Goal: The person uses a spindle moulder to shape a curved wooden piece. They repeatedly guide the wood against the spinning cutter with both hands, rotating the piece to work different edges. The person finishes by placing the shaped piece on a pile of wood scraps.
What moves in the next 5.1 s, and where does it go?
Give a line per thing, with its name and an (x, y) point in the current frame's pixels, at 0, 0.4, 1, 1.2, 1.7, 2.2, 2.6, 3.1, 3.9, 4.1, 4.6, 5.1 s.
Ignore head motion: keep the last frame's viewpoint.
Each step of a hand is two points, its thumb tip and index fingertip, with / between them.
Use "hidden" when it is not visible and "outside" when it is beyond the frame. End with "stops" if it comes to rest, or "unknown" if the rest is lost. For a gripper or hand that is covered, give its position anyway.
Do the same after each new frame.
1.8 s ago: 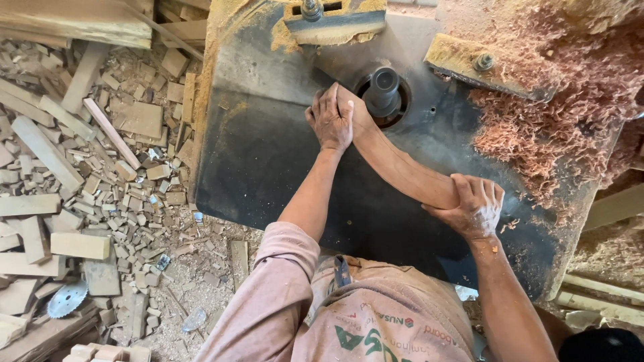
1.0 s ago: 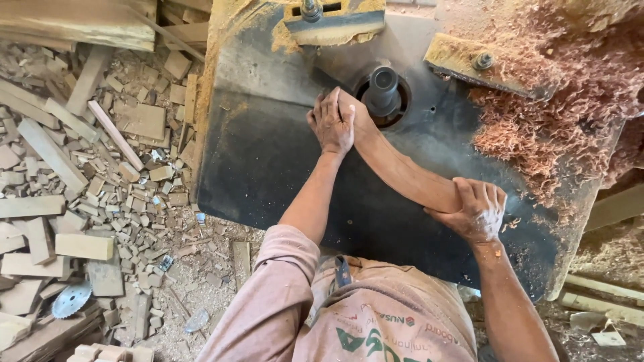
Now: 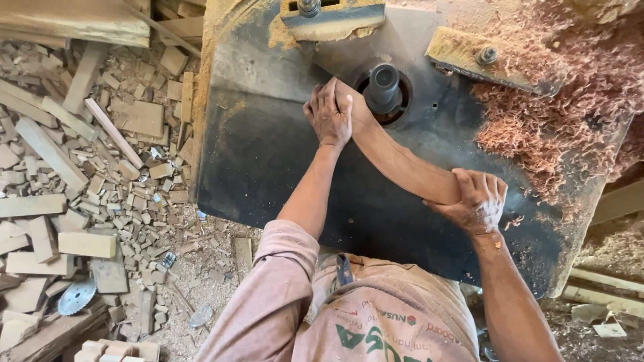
right hand: (425, 203)/(455, 172) (425, 201)/(454, 169) (424, 197)/(453, 166) (424, 196)/(452, 164) (428, 202)/(455, 170) (428, 197)/(455, 167) (428, 196)/(455, 165) (428, 194)/(451, 159) (430, 202)/(456, 168) (431, 201)/(457, 168) (428, 196)/(455, 163) (426, 192)/(452, 159)

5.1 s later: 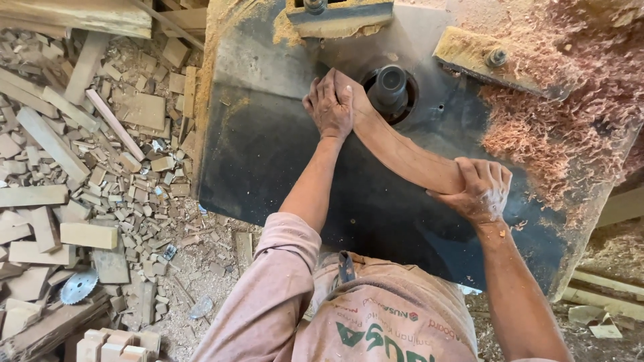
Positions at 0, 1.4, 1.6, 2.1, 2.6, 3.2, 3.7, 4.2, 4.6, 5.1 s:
curved wooden piece: (397, 154) (329, 222) (325, 238) (351, 228) (349, 224) (357, 226) (349, 226) (301, 245) (242, 299) (241, 251)
left hand: (350, 88)/(333, 70) (286, 241)/(273, 233) (291, 225)/(275, 214) (308, 213)/(285, 198) (288, 193)/(268, 169) (350, 257)/(366, 213) (265, 246)/(236, 253) (279, 300)/(278, 294) (241, 303)/(244, 295) (237, 251)/(240, 252)
right hand: (429, 194)/(457, 161) (380, 269)/(381, 242) (377, 282)/(379, 258) (419, 263)/(446, 231) (562, 278)/(585, 287) (375, 254)/(386, 233) (414, 263)/(435, 226) (342, 299)/(347, 259) (296, 338)/(273, 301) (236, 205)/(235, 189)

